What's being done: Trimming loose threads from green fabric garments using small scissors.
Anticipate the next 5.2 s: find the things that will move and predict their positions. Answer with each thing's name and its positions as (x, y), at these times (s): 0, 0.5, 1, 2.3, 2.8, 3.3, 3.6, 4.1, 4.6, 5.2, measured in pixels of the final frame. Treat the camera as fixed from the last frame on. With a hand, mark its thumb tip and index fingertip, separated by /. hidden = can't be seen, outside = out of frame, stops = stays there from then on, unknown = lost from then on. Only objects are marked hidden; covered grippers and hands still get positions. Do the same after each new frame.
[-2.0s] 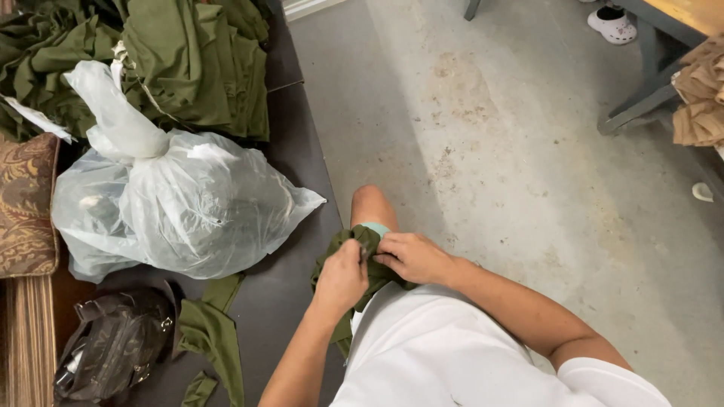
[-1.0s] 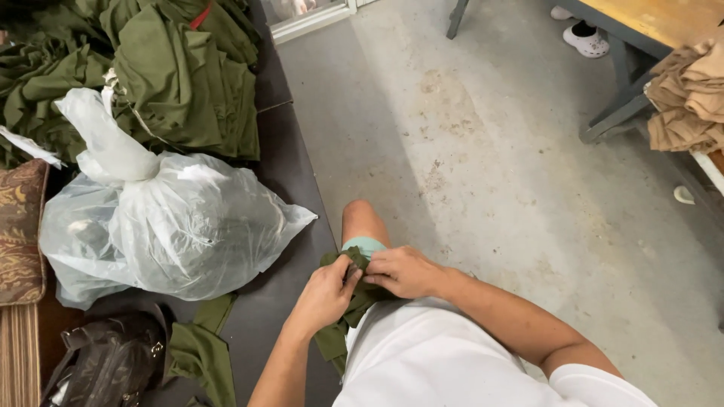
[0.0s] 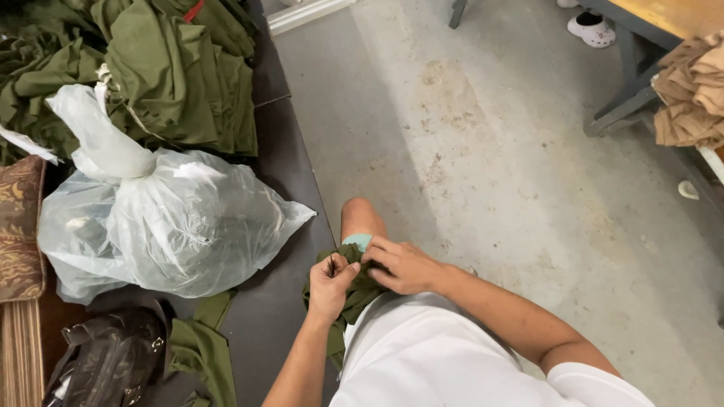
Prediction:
olive green garment: (356, 292) (354, 283) (356, 284) (356, 285) (359, 289) (365, 288) (359, 279) (370, 276) (365, 285) (369, 275)
small blue-handled thread snips: (331, 267) (316, 281) (315, 269) (335, 253) (346, 268) (357, 263) (355, 235) (354, 187) (358, 240) (354, 240)
left hand: (358, 264)/(338, 280) (328, 260)/(324, 275) (308, 244)/(314, 267) (341, 253)/(337, 266) (351, 271)/(342, 277) (357, 268)/(351, 272) (333, 257)/(325, 267) (363, 189)/(348, 198) (374, 249)/(374, 239) (371, 237)/(370, 232)
right hand: (368, 273)/(362, 264) (375, 261)/(383, 264) (375, 260)/(382, 266) (371, 267)/(374, 271) (390, 261)/(392, 257) (372, 266)/(375, 263) (387, 253)/(394, 248) (392, 242)/(390, 241) (383, 253)/(381, 247) (375, 240)/(371, 235)

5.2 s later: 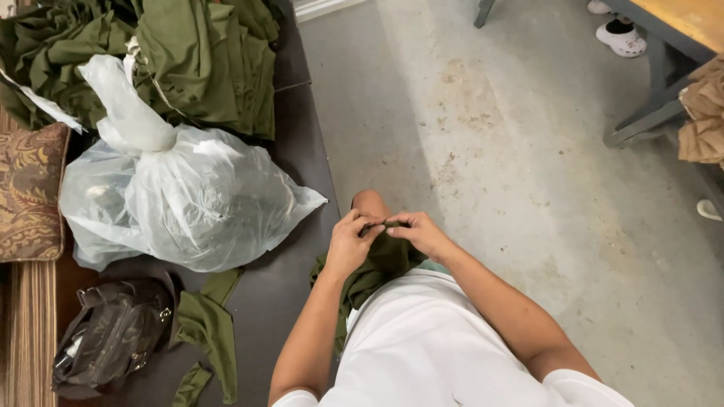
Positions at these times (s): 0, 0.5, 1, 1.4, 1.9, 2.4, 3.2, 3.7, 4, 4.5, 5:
olive green garment: (378, 265) (380, 256) (375, 263) (367, 260) (371, 256) (368, 258) (335, 260) (374, 264) (376, 267) (374, 268) (366, 263)
small blue-handled thread snips: (365, 230) (360, 225) (362, 222) (332, 230) (338, 226) (344, 223) (374, 237) (366, 238) hidden hidden hidden
left hand: (382, 227)/(382, 223) (377, 217)/(374, 219) (376, 217)/(376, 213) (347, 225)/(343, 235) (354, 225)/(346, 233) (357, 217)/(353, 228) (381, 231)/(376, 229) (373, 233)/(370, 239) (372, 233)/(375, 236) (357, 228)/(363, 234) (351, 220)/(359, 224)
right hand: (386, 231)/(382, 225) (389, 228)/(384, 222) (394, 231)/(388, 225) (391, 228)/(388, 222) (395, 220)/(391, 222) (393, 230)/(386, 221) (393, 237)/(382, 222) (381, 242)/(377, 230) (379, 242)/(377, 243) (368, 243)/(375, 240) (372, 233)/(369, 228)

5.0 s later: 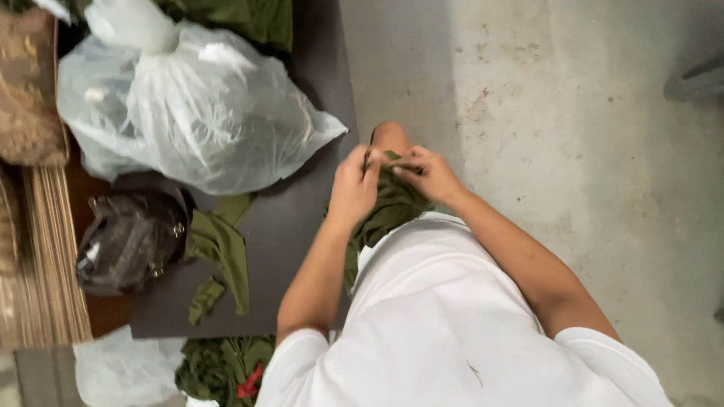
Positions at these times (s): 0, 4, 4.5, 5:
olive green garment: (387, 203) (378, 193) (378, 190) (387, 198)
left hand: (380, 155)/(386, 161) (349, 162)/(330, 144) (337, 157)/(332, 147) (403, 164)/(400, 146)

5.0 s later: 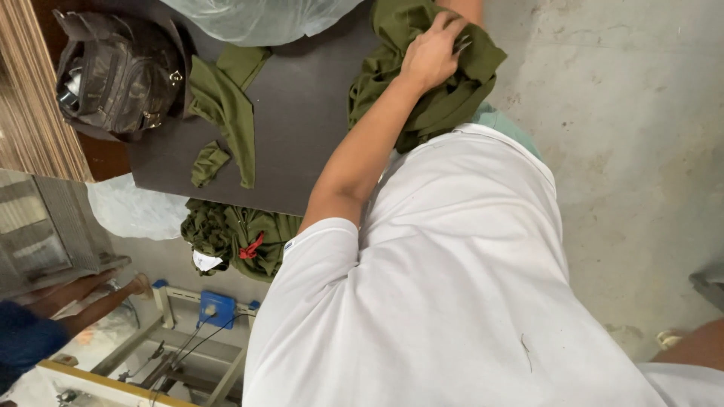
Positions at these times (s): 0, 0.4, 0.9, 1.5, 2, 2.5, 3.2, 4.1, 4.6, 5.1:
olive green garment: (436, 93) (438, 82) (438, 82) (435, 95) (401, 71) (397, 81) (396, 83) (395, 128) (379, 160) (314, 206)
small blue-handled thread snips: (460, 47) (603, 96) (519, 69) (443, 44) (434, 82) (407, 113) (420, 119) (402, 62) (398, 80) (304, 119)
left hand: (461, 45)/(467, 17) (574, 95)/(584, 102) unknown
right hand: (653, 153)/(649, 140) (577, 103)/(573, 87) unknown

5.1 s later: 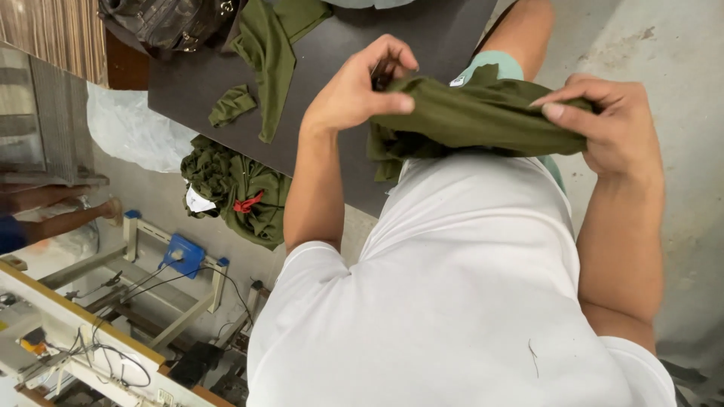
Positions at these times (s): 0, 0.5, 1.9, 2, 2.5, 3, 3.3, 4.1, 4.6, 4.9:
olive green garment: (469, 115) (469, 117) (478, 98) (479, 96) (477, 94) (478, 93) (475, 92) (477, 91) (474, 92) (468, 93)
small blue-handled thread snips: (378, 75) (415, 61) (524, 111) (525, 112) (523, 110) (524, 108) (523, 107) (522, 104) stops
left hand: (415, 108)/(409, 70) (438, 56)/(406, 74) (517, 129)/(523, 90) (517, 129)/(524, 90) (516, 127)/(523, 87) (516, 128)/(523, 85) (514, 126)/(525, 87) (514, 123)/(521, 84) (516, 124)/(522, 85) (512, 119)/(519, 82)
right hand: (546, 109)/(542, 99) (553, 97)/(560, 106) (557, 100)/(525, 89) (559, 100)/(526, 92) (558, 99)/(524, 89) (552, 98)/(522, 96) (549, 100)/(523, 88) (550, 97)/(526, 96) (544, 98)/(526, 103) (542, 98)/(537, 121)

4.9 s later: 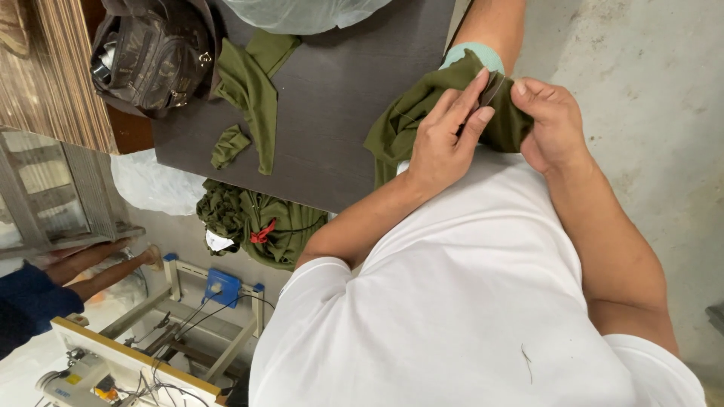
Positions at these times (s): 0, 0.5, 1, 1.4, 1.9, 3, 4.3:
olive green garment: (436, 95) (424, 101) (421, 103) (476, 119) stops
small blue-handled thread snips: (486, 95) (478, 98) (475, 102) (467, 96) hidden (462, 68) (435, 63)
left hand: (484, 113)/(482, 74) (480, 113)/(471, 76) (483, 115)/(474, 76) (476, 108)/(468, 69) (461, 93)/(464, 64) (488, 74)/(494, 73) (468, 64)/(469, 86)
right hand: (513, 83)/(513, 106) (500, 91)/(496, 88) (503, 95)/(497, 85) (492, 94)/(487, 95) (499, 85)/(502, 89) (513, 80)/(515, 82) (495, 98)/(474, 64)

